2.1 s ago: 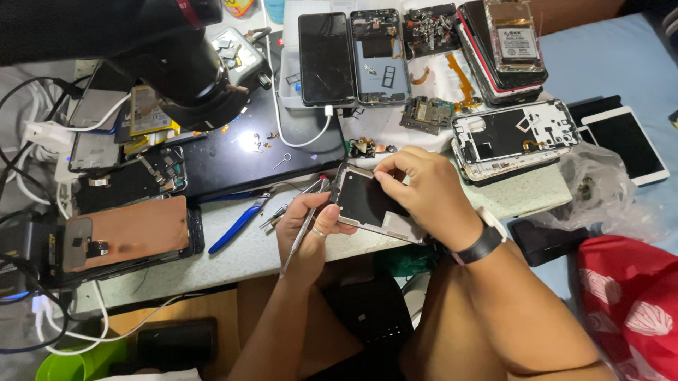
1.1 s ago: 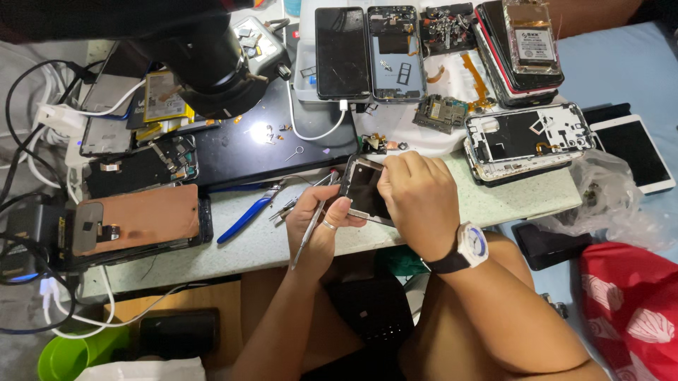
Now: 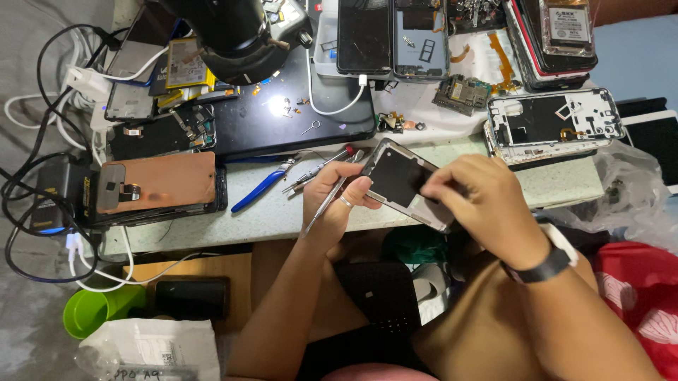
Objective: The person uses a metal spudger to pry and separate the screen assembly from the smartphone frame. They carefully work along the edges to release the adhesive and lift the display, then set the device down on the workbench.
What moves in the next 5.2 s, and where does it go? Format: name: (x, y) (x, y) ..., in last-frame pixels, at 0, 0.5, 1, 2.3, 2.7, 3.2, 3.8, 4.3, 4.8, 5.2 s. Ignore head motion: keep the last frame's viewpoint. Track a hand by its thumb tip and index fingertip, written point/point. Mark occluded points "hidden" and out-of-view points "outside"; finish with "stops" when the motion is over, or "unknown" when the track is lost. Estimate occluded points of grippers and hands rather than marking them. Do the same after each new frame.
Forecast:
smartphone frame with black pad: (411, 186) (409, 194) (404, 191) (416, 190) (416, 193) (412, 193) (401, 181) (399, 180) (410, 170) (404, 155)
metal spudger: (328, 199) (336, 201) (335, 205) (328, 200) (330, 198) (327, 200) (326, 200) (324, 202) (316, 197) (314, 192)
left hand: (366, 181)/(368, 172) (373, 190)/(375, 179) (374, 189)/(375, 178) (367, 182)/(368, 172) (368, 183)/(371, 173) (367, 183)/(370, 173) (366, 181)/(367, 171) (362, 178)/(364, 169) (348, 170)/(352, 162) (338, 168)/(341, 160)
right hand: (429, 191)/(437, 183) (409, 158)/(413, 152) (411, 161)/(412, 151) (460, 217)/(451, 213) (443, 187)/(447, 179) (425, 167)/(427, 162) (414, 162)/(421, 165) (412, 159)/(418, 161) (480, 156)/(477, 156) (479, 192)/(481, 190)

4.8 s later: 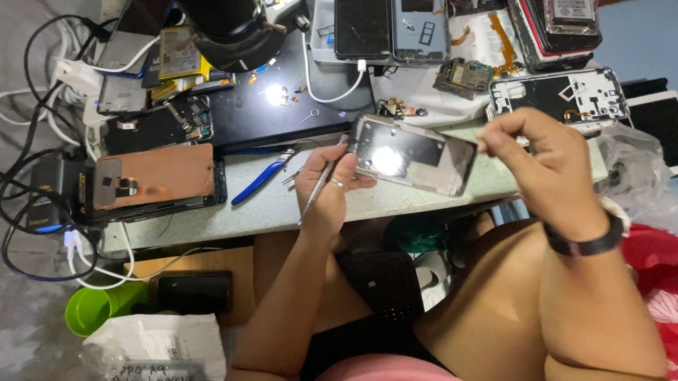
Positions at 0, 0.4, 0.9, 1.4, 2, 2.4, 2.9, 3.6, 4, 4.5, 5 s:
smartphone frame with black pad: (413, 156) (407, 141) (410, 129) (364, 121) (434, 101) (436, 101) (430, 97) stops
metal spudger: (318, 186) (315, 181) (334, 159) (305, 146) (349, 155) stops
left hand: (350, 158)/(354, 149) (340, 155)/(342, 148) (338, 134)/(352, 115) (354, 115)/(357, 98) (392, 146)/(399, 131) (397, 147)/(401, 134) (395, 146)/(399, 131) (393, 142)/(396, 128) (393, 143)/(396, 128) (394, 145)/(397, 130) (394, 146)/(395, 134)
right hand: (486, 139)/(483, 139) (485, 177)/(487, 175) (452, 176)/(430, 148) (413, 170)/(416, 119) (452, 130)/(462, 109) (456, 131)/(464, 106) (454, 131)/(458, 99) (458, 129)/(457, 102) (454, 131)/(457, 103) (456, 132)/(459, 104) (456, 134)/(460, 112)

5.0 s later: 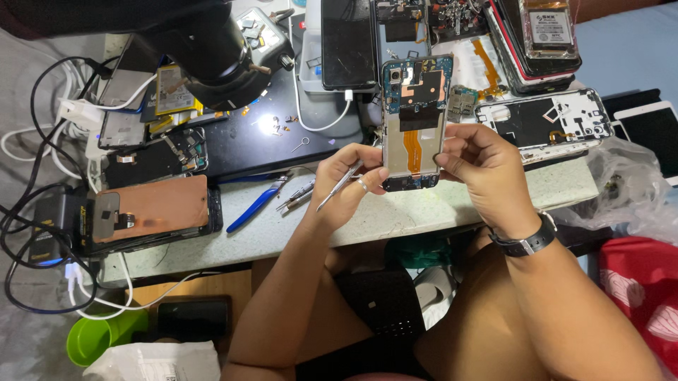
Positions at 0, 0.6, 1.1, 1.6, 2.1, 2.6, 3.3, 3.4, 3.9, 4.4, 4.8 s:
smartphone frame with black pad: (414, 123) (416, 119) (417, 191) (394, 202) stops
metal spudger: (341, 184) (338, 184) (301, 249) (305, 247) (321, 245) (324, 246) (325, 250) (324, 249) (329, 249) (331, 247) (311, 240)
left hand: (384, 172)/(385, 159) (385, 174)/(384, 157) (330, 216)/(329, 192) (331, 223)/(328, 206) (344, 222)/(341, 219) (345, 222)/(342, 219) (339, 229)/(338, 223) (343, 223)/(339, 219) (346, 225)/(344, 219) (343, 224)/(342, 221) (339, 224)/(332, 219)
right hand: (443, 158)/(446, 136) (413, 189)/(393, 164) (440, 174)/(456, 138) (398, 207)/(407, 162) (376, 253)/(369, 189) stops

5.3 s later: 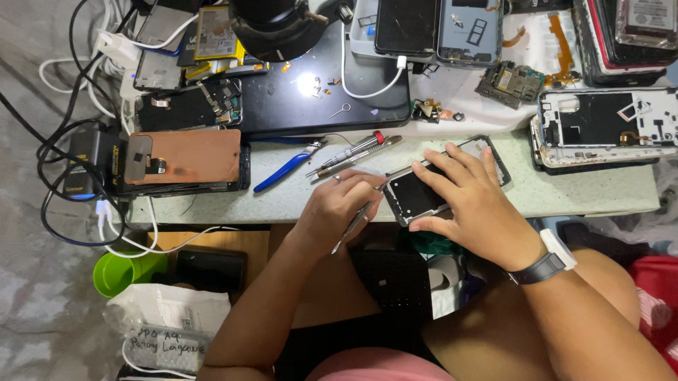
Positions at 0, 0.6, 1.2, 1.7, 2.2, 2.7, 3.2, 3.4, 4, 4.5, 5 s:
metal spudger: (355, 220) (355, 220) (359, 218) (364, 219) (364, 215) (378, 209) (377, 204) (374, 209) (349, 164) (377, 183) (371, 253)
left hand: (379, 200)/(371, 199) (380, 200)/(373, 199) (381, 199)/(377, 197) (384, 197)/(379, 196) (383, 198)/(381, 193) (398, 191)/(397, 184) (401, 188)/(395, 186) (399, 192)/(395, 190) (331, 163)/(346, 160) (355, 177)/(378, 183) (368, 248)/(380, 253)
right hand: (412, 230)/(415, 166) (412, 231)/(415, 165) (414, 230)/(415, 166) (414, 230)/(416, 166) (417, 230)/(424, 163) (419, 218)/(439, 156) (418, 219)/(448, 145) (421, 202)/(438, 150) (418, 166)/(422, 162) (429, 170)/(426, 166) (434, 239)/(428, 231)

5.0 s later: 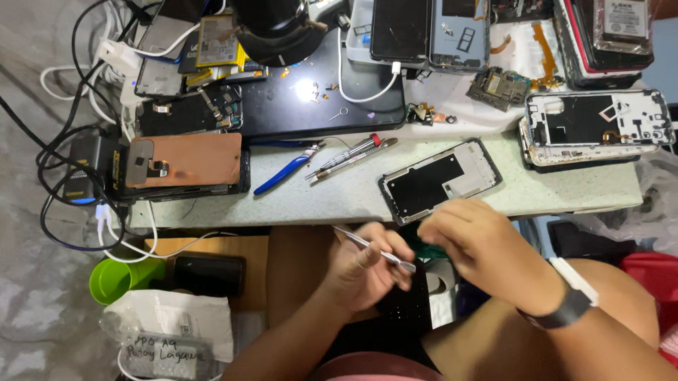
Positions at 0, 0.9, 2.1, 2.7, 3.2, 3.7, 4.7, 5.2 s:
smartphone frame with black pad: (440, 181) (440, 181) (440, 181) (440, 181) (440, 181) (441, 177) (456, 172) (456, 175)
metal spudger: (373, 249) (357, 224) (356, 226) (363, 216) (366, 214) (381, 205) (418, 187) (411, 177)
left hand: (370, 243)/(382, 248) (369, 211)/(371, 204) (372, 210)/(371, 207) (379, 203)/(379, 197) (380, 202)/(375, 202) (396, 193)/(395, 186) (433, 177)/(432, 170) (425, 167)/(427, 159)
right hand: (434, 234)/(428, 225) (408, 209)/(399, 171) (410, 212)/(400, 175) (410, 214)/(407, 178) (411, 215)/(409, 180) (413, 213)/(410, 184) (419, 218)/(425, 194) (422, 219)/(426, 194)

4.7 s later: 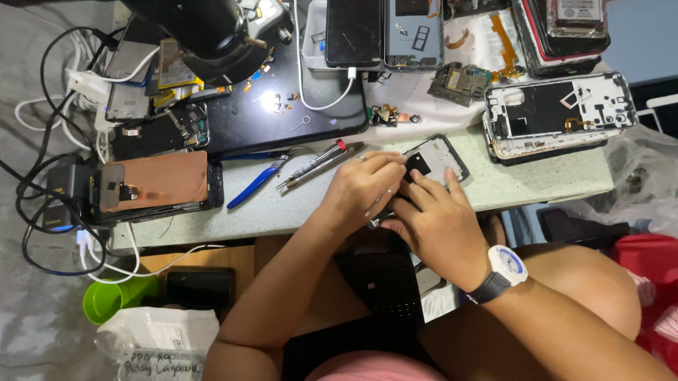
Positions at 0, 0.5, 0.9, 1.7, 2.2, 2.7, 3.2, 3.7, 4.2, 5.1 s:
smartphone frame with black pad: (417, 178) (418, 180) (401, 192) (400, 193) (395, 199) (396, 203) (397, 203) (406, 198) stops
metal spudger: (382, 195) (373, 186) (367, 211) (367, 201) (340, 198) (353, 239) (353, 236) (355, 233) (357, 232) (390, 217)
left hand: (396, 184)/(394, 177) (388, 175)/(388, 167) (375, 203)/(379, 190) (378, 198)/(372, 197) (360, 179)/(352, 176) (368, 223)/(365, 219) (367, 219)/(362, 218) (366, 219)/(365, 214) (369, 217)/(369, 211) (383, 227)/(380, 213)
right hand: (387, 225)/(392, 201) (389, 227)/(392, 201) (387, 247)/(384, 221) (385, 248)/(381, 221) (393, 185)/(394, 170) (385, 172)/(386, 166) (395, 159)/(392, 151) (450, 195)/(445, 191) (473, 175)/(487, 171) outside

